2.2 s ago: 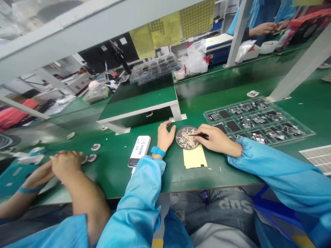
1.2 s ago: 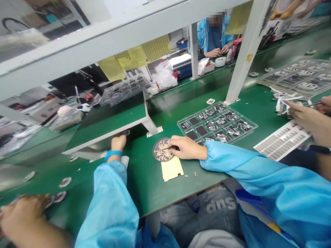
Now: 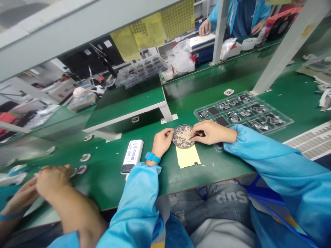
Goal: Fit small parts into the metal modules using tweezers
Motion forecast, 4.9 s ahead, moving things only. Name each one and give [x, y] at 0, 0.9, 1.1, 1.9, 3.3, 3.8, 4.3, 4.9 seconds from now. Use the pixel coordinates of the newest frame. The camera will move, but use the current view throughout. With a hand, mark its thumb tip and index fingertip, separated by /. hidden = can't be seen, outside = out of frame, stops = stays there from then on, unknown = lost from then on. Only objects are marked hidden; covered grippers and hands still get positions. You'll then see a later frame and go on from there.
black tweezers: [198, 134] [201, 120] [211, 121] [199, 117] [204, 123] [201, 129] stops
small white metal module: [229, 92] [229, 92] [229, 92] [199, 94] [183, 142] stops
left hand: [173, 131]/[175, 131] [173, 125]/[175, 123] [195, 107]/[197, 107] [201, 101]/[198, 96] [186, 141]/[189, 136] stops
right hand: [193, 140]/[193, 139] [196, 122]/[196, 124] [204, 124]/[215, 130] [194, 120]/[195, 122] [196, 131]/[197, 127] [193, 137]/[192, 135] stops

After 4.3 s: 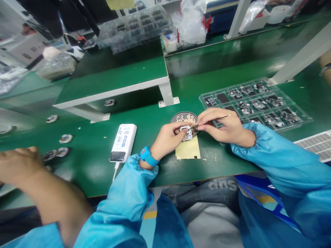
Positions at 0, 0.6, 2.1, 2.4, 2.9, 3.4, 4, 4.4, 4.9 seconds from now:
black tweezers: [213, 119] [211, 121] [208, 116] [282, 57] [240, 86] [218, 102] [205, 121] [205, 117] [207, 116]
small white metal module: [186, 133] [186, 133] [191, 133] [181, 122] [184, 129] [184, 129] [187, 122] stops
small circuit board: hidden hidden hidden hidden hidden [204, 109] [189, 127] stops
left hand: [187, 131]/[192, 125] [186, 131]/[191, 125] [188, 129]/[192, 121] [183, 124]/[182, 109] [190, 126]/[187, 122] [191, 125]/[188, 125] [184, 129]/[188, 115] [192, 131]/[190, 114] [192, 128]/[191, 116]
right hand: [199, 129]/[199, 126] [199, 130]/[198, 127] [205, 121]/[205, 119] [266, 59]/[254, 74] [231, 93]/[235, 90] [206, 111]/[208, 108] [193, 129]/[197, 132] [193, 125]/[200, 131] [193, 125]/[199, 126]

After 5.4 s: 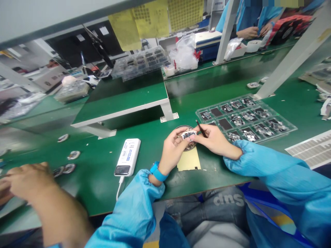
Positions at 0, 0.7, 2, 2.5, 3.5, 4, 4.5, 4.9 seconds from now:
black tweezers: [202, 130] [206, 127] [195, 136] [199, 137] [197, 137] stops
small white metal module: [189, 135] [191, 138] [152, 123] [139, 112] stops
left hand: [192, 138]/[189, 131] [187, 137]/[189, 134] [152, 121]/[148, 119] [168, 129]/[165, 124] [170, 130]/[171, 127] stops

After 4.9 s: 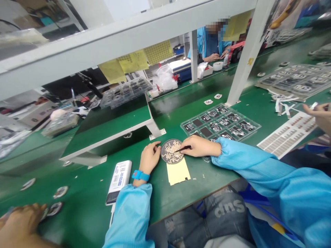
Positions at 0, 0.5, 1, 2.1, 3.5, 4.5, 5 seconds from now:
black tweezers: [183, 148] [183, 149] [184, 146] [187, 150] hidden [189, 139] [193, 126]
small white metal module: [208, 102] [208, 102] [208, 102] [208, 102] [208, 102] [208, 102] [201, 105]
left hand: [159, 148]/[161, 144] [160, 148]/[161, 144] [160, 148]/[162, 144] [164, 147]/[165, 144] [164, 146]/[166, 144] [188, 118]/[189, 118] [192, 117]/[187, 113]
right hand: [181, 154]/[176, 152] [181, 151]/[178, 150] [181, 150]/[181, 151] [183, 158]/[183, 156] [182, 173]/[179, 161] [185, 140]/[181, 138] [190, 126]/[188, 129]

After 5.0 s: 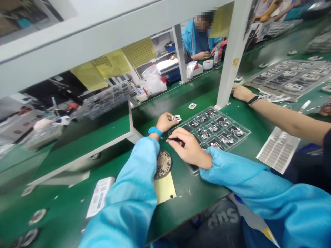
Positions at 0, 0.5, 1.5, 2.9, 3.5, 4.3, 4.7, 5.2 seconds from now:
black tweezers: [173, 140] [169, 147] [169, 159] [166, 176] [171, 161] [169, 163] [168, 153] [203, 119]
small white metal module: [176, 118] [130, 179] [126, 189] [132, 189] [138, 186] [136, 186] [129, 188] [131, 185]
left hand: [179, 123]/[174, 118] [148, 165]/[151, 153] [151, 168]/[154, 158] [157, 169]/[158, 163] [158, 170]/[160, 162] [157, 169]/[159, 161] [151, 167]/[155, 159] [154, 168]/[150, 161]
right hand: [169, 140]/[168, 142] [162, 150]/[165, 148] [163, 166]/[160, 162] [163, 183]/[164, 180] [164, 169]/[160, 169] [163, 171]/[159, 170] [160, 161]/[164, 159] [198, 125]/[204, 125]

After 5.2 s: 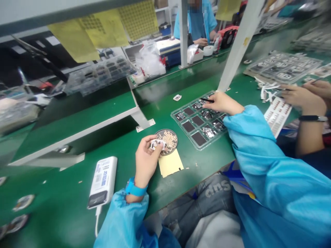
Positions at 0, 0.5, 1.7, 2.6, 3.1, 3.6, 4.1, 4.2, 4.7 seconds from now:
black tweezers: [208, 101] [206, 104] [169, 133] [169, 129] [173, 127] [171, 129] [172, 130] [173, 130] [170, 129]
small white metal module: [157, 145] [160, 147] [158, 140] [159, 140] [160, 139] [159, 140] [160, 140] [160, 140] [162, 140]
left hand: [164, 143]/[158, 137] [163, 143]/[160, 143] [157, 147]/[156, 133] [162, 145]/[157, 133] [163, 144]/[157, 133] stops
right hand: [203, 106]/[208, 107] [205, 113]/[206, 108] [163, 142]/[165, 143] [163, 138]/[169, 144] [163, 138]/[166, 134] [162, 139]/[162, 133] [163, 139]/[162, 133] [163, 139]/[162, 134] [160, 142]/[165, 140]

